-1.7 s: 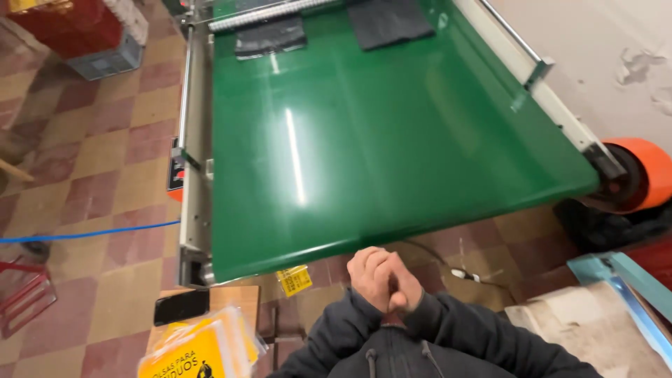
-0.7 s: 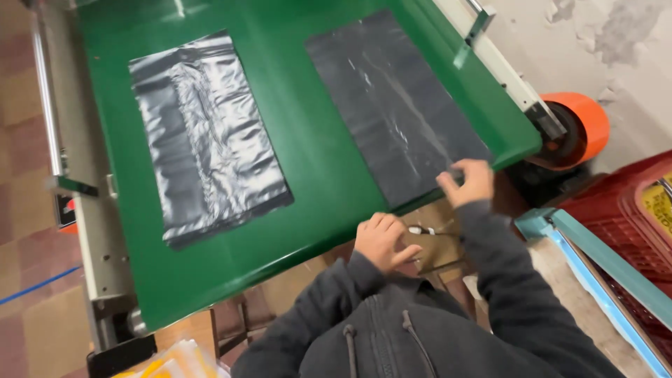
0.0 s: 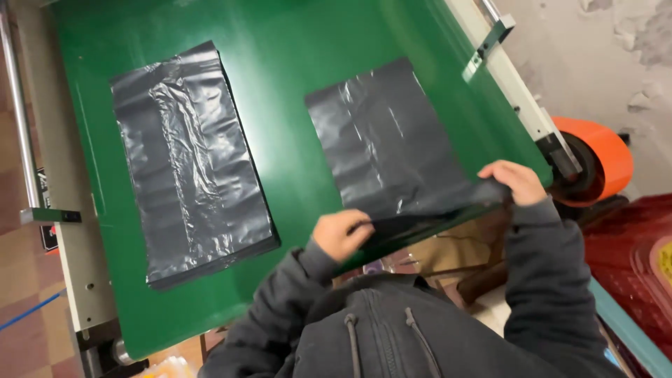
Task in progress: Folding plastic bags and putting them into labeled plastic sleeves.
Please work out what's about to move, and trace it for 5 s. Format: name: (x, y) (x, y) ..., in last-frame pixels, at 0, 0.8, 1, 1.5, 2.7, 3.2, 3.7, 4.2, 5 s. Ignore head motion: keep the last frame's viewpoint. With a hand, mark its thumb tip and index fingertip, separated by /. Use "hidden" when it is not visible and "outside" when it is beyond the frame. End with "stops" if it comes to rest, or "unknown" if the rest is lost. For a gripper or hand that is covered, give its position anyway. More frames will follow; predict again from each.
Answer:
black plastic bag stack: (391, 149) (389, 135) (387, 155) (401, 162) (407, 180) (386, 181) stops
black plastic bag stack: (192, 166) (192, 166) (192, 166) (192, 166) (192, 166) (191, 166) (209, 171) (247, 165) (256, 189)
left hand: (369, 227)/(367, 220) (332, 163)/(327, 167) (330, 165)/(324, 171) (386, 164)/(380, 142) (374, 171)/(363, 173) (257, 248)/(216, 228) (211, 283)/(200, 268) (188, 202)/(185, 205) (189, 197)/(185, 204)
right hand: (494, 169)/(482, 175) (392, 90)/(391, 79) (424, 120)/(419, 110) (390, 178)/(392, 143) (437, 192)/(435, 189) (296, 217)/(299, 208) (279, 227)/(290, 229) (302, 128)/(311, 138) (253, 146)/(241, 142)

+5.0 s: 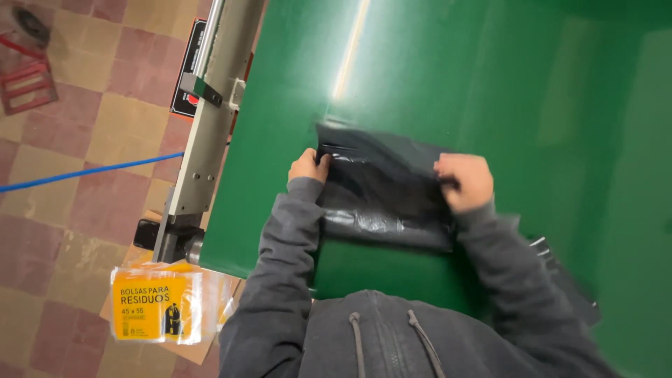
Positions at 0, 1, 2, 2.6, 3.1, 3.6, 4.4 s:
black plastic bag stack: (384, 187) (375, 199) (419, 243) (408, 231) (407, 243) (436, 292) (376, 276)
yellow labeled plastic sleeve: (155, 306) (155, 306) (155, 306) (147, 307) (141, 310) (363, 190) (357, 190)
left hand: (325, 155)/(314, 155) (338, 244)/(332, 205) (395, 221)/(390, 212) (188, 313)/(179, 313) (170, 308)/(172, 308) (370, 238)/(364, 224) (386, 242)/(387, 230)
right hand: (445, 177)/(441, 170) (399, 212)/(420, 183) (448, 252)/(473, 229) (409, 234)/(420, 236) (413, 247)/(417, 243) (463, 295)/(458, 274) (389, 267)/(394, 256)

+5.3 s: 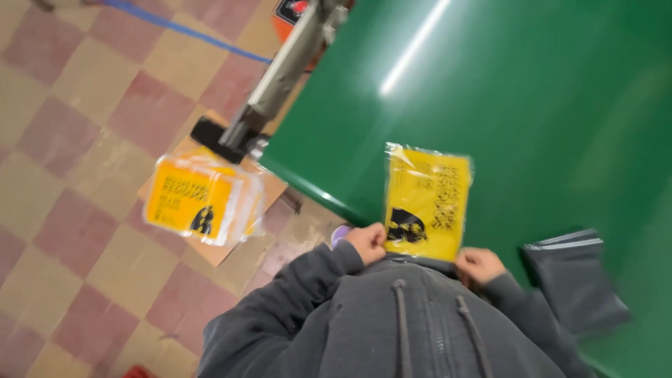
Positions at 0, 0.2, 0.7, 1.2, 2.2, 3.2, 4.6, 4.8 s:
black plastic bag stack: (575, 283) (575, 283) hidden hidden (570, 306) (500, 290) (510, 303) (503, 284)
black plastic bag stack: (420, 262) (423, 240) hidden hidden hidden hidden hidden hidden
yellow labeled plastic sleeve: (426, 205) (419, 193) (406, 145) (404, 176) stops
yellow labeled plastic sleeve: (189, 200) (189, 200) (191, 193) (188, 201) (524, 190) (536, 189) (533, 185) (543, 189)
left hand: (383, 244)/(377, 237) (374, 229)/(367, 224) (230, 212)/(215, 207) (213, 201)/(211, 200) (510, 253)/(518, 238) (543, 254)/(544, 248) (513, 224)/(514, 220) (523, 247)/(530, 232)
right hand: (457, 256)/(458, 265) (473, 238)/(470, 247) (470, 189)/(462, 196) unknown

